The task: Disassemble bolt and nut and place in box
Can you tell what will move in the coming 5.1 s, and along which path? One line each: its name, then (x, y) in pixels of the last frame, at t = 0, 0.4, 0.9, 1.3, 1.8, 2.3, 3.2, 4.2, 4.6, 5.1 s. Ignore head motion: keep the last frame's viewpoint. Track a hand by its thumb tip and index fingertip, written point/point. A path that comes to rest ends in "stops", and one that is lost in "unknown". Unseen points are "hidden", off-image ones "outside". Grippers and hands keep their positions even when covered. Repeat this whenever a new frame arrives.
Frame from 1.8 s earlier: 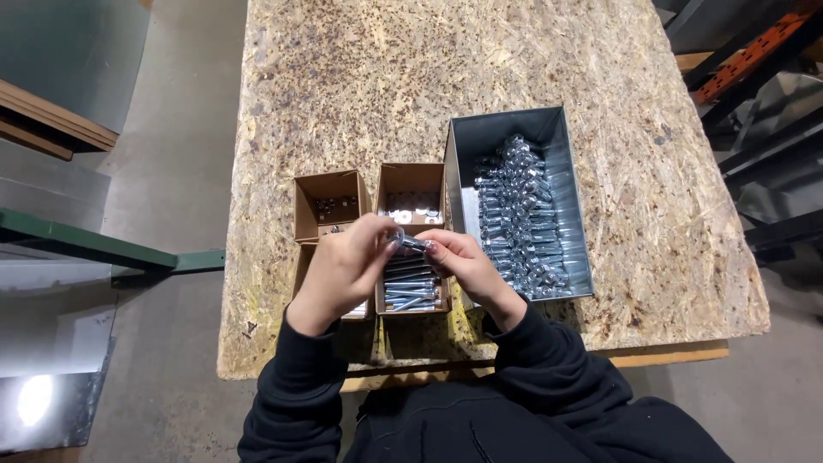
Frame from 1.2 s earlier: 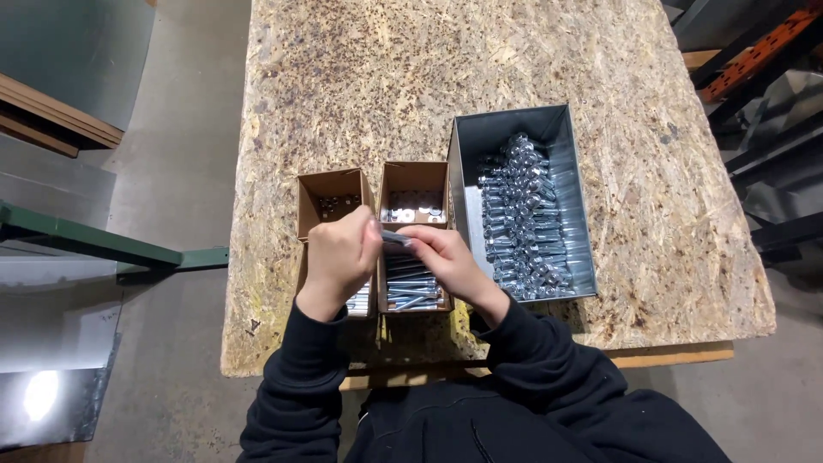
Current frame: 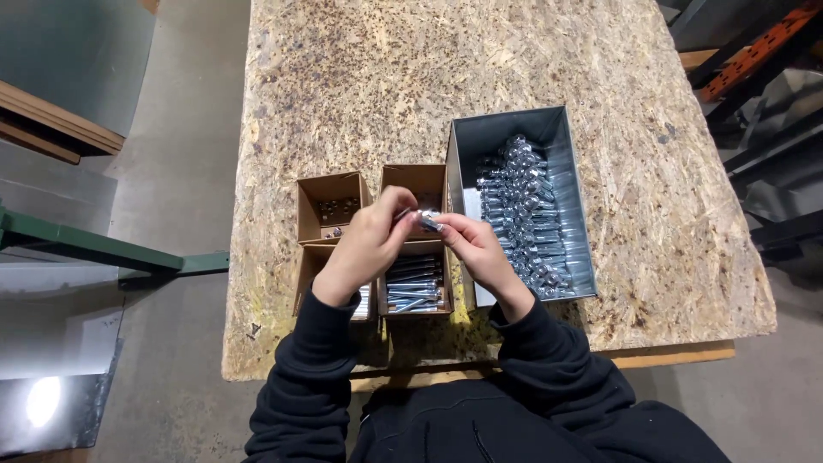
silver anchor bolt: (430, 223) (467, 201) (449, 216) (398, 240) (422, 232) (420, 234) hidden hidden hidden hidden
silver anchor bolt: hidden hidden hidden hidden hidden hidden hidden (538, 197) (466, 237) (439, 236)
metal anchor sleeve: hidden hidden hidden (372, 235) (342, 283) hidden hidden hidden hidden hidden
left hand: (416, 219)/(419, 203) (430, 170)/(415, 168) (396, 207)/(395, 188) (355, 229)/(362, 226) (339, 280)/(329, 289) (349, 301)/(350, 307) (354, 271)/(361, 270) (406, 267)/(414, 262) (465, 247)/(472, 223) (423, 241)/(421, 217)
right hand: (436, 220)/(418, 217) (483, 206)/(466, 203) (463, 218)/(449, 214) (413, 241)/(395, 244) (437, 229)/(423, 238) (435, 232)/(421, 236) (543, 218)/(535, 203) (531, 205)/(533, 192) (457, 247)/(463, 224) (437, 240)/(416, 246)

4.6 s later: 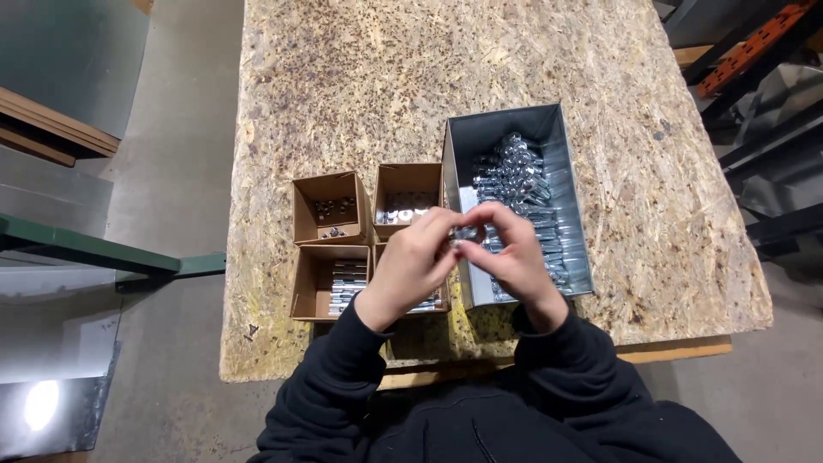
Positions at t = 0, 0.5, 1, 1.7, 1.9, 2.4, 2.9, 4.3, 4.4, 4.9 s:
silver anchor bolt: (463, 235) (435, 235) (416, 253) (421, 254) (418, 253) (408, 251) (423, 234) (473, 212) (469, 215) (411, 249)
left hand: (462, 246)/(468, 221) (420, 240)/(417, 216) (390, 232)/(380, 268) (413, 249)/(410, 243) (398, 245)/(399, 233) (395, 248)/(396, 241) (321, 185)/(298, 219) (390, 182)/(381, 162) (381, 192)/(376, 182) (390, 249)/(395, 240)
right hand: (454, 246)/(460, 222) (434, 239)/(413, 245) (421, 256)/(409, 243) (422, 256)/(406, 256) (419, 259)/(403, 259) (412, 257)/(397, 260) (423, 239)/(413, 235) (469, 218)/(462, 219) (463, 225)/(457, 220) (407, 263)/(401, 239)

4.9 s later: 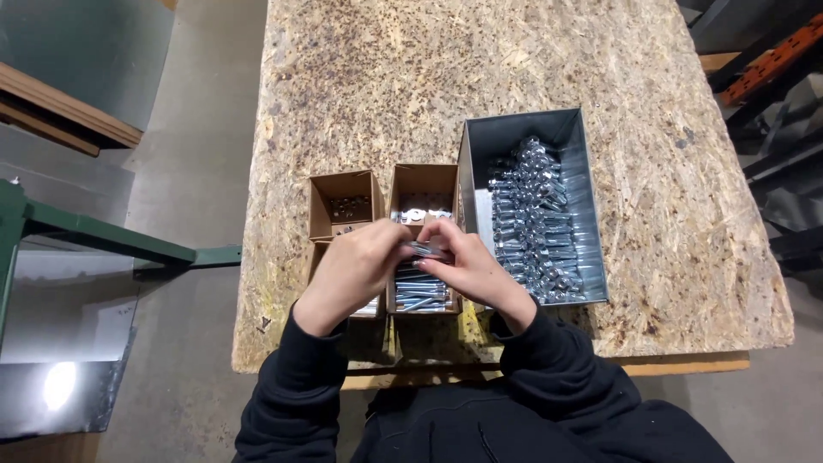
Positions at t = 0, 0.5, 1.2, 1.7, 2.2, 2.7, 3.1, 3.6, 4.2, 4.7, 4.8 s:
silver anchor bolt: hidden hidden hidden hidden hidden hidden (564, 232) (461, 242) (428, 253) (422, 255) (420, 256)
metal anchor sleeve: (417, 248) (355, 283) (366, 290) hidden hidden hidden hidden hidden hidden hidden hidden
left hand: (406, 250)/(411, 241) (350, 278)/(339, 280) (357, 297)/(369, 294) (309, 263)/(326, 253) (333, 269)/(351, 256) (403, 269)/(418, 261) (416, 271)/(431, 263) (466, 257)/(468, 237) (417, 243)/(406, 257) (404, 246)/(397, 256) (395, 241)/(397, 248)
right hand: (422, 265)/(417, 240) (439, 255)/(432, 247) (439, 257)/(432, 248) (438, 259)/(431, 251) (532, 225)/(531, 206) (535, 258)/(536, 238) (551, 232)/(560, 225) (474, 247)/(466, 214) (435, 260)/(424, 253) (434, 259)/(422, 257) (434, 258)/(419, 259)

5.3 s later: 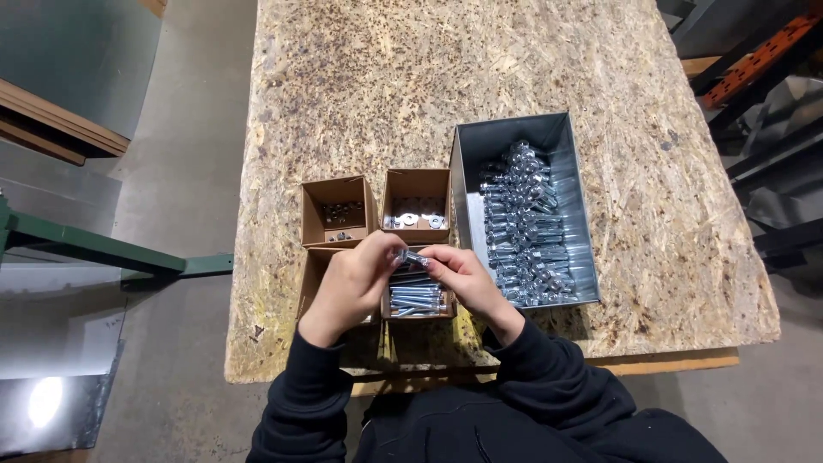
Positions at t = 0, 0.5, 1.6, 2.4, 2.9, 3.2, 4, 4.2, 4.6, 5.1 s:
silver anchor bolt: (413, 257) (401, 252) (411, 246) (434, 234) (438, 233) (465, 218) (420, 251) (437, 233) (434, 237) (409, 258)
metal anchor sleeve: hidden hidden hidden hidden hidden hidden (382, 244) (338, 261) (356, 276) hidden
left hand: (398, 262)/(403, 245) (385, 231)/(378, 258) (397, 230)/(390, 235) (352, 201)/(335, 223) (428, 233)/(428, 218) (417, 192)/(400, 164) (371, 248)/(370, 240) (323, 264)/(314, 265) (341, 287)/(347, 289) (325, 262)/(330, 256)
right hand: (423, 260)/(408, 264) (414, 256)/(403, 254) (418, 247)/(409, 241) (444, 240)/(437, 231) (444, 236)/(437, 229) (472, 217)/(465, 211) (427, 259)/(416, 249) (450, 239)/(441, 230) (448, 243)/(439, 235) (423, 262)/(416, 251)

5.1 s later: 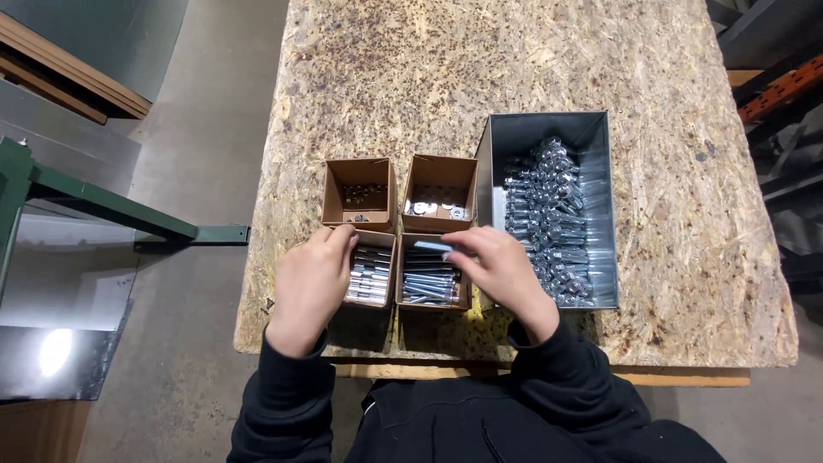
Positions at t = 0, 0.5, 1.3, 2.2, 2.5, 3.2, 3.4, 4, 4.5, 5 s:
silver anchor bolt: hidden hidden (568, 181) (449, 213) (451, 237) (436, 237) (431, 239) (438, 236) (431, 238) (438, 232)
left hand: (351, 242)/(355, 236) (416, 250)/(413, 242) (473, 231)/(474, 230) (470, 226)/(466, 221) (442, 231)/(437, 224) (420, 236)/(422, 227) (411, 229)/(412, 239) (419, 237)/(419, 219) (413, 218)/(399, 247) (421, 230)/(425, 216)
right hand: (450, 252)/(442, 240) (610, 230)/(609, 215) (565, 192)/(580, 178) (485, 218)/(462, 204) (459, 232)/(442, 238) (450, 237)/(435, 239) (443, 242)/(435, 234) (450, 233)/(438, 222) (441, 246)/(432, 232) (451, 234)/(438, 223)

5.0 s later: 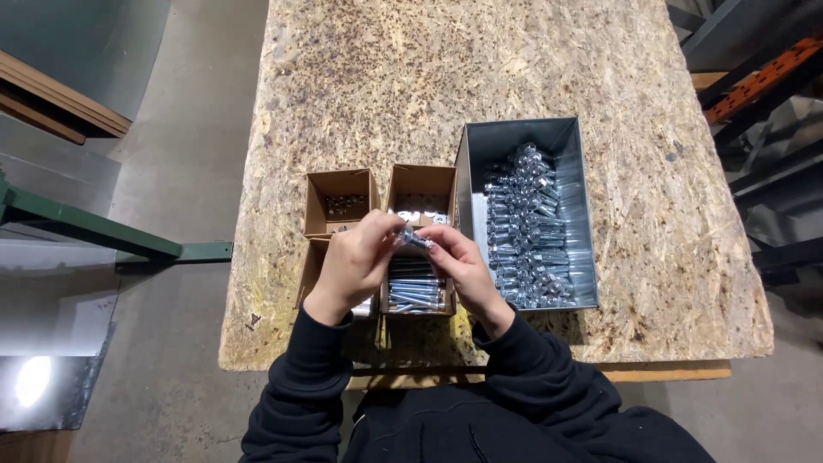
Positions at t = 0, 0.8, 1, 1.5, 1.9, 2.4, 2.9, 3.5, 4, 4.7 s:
silver anchor bolt: (417, 239) (440, 223) (436, 227) (431, 239) (466, 214) (461, 220) (405, 252) (430, 236) hidden hidden
metal anchor sleeve: hidden hidden hidden hidden hidden hidden (367, 247) (361, 270) hidden hidden
left hand: (399, 238)/(403, 224) (338, 184)/(326, 209) (341, 190)/(331, 215) (420, 239)/(424, 225) (434, 189)/(428, 181) (405, 212)/(401, 195) (352, 249)/(359, 239) (342, 280)/(354, 280) (341, 250)/(343, 241) (440, 258)/(440, 252)
right hand: (429, 241)/(416, 231) (452, 229)/(443, 218) (448, 233)/(439, 221) (436, 238)/(425, 227) (477, 219)/(466, 208) (475, 223)/(464, 213) (426, 253)/(413, 249) (444, 239)/(433, 230) (466, 232)/(471, 210) (533, 192)/(544, 178)

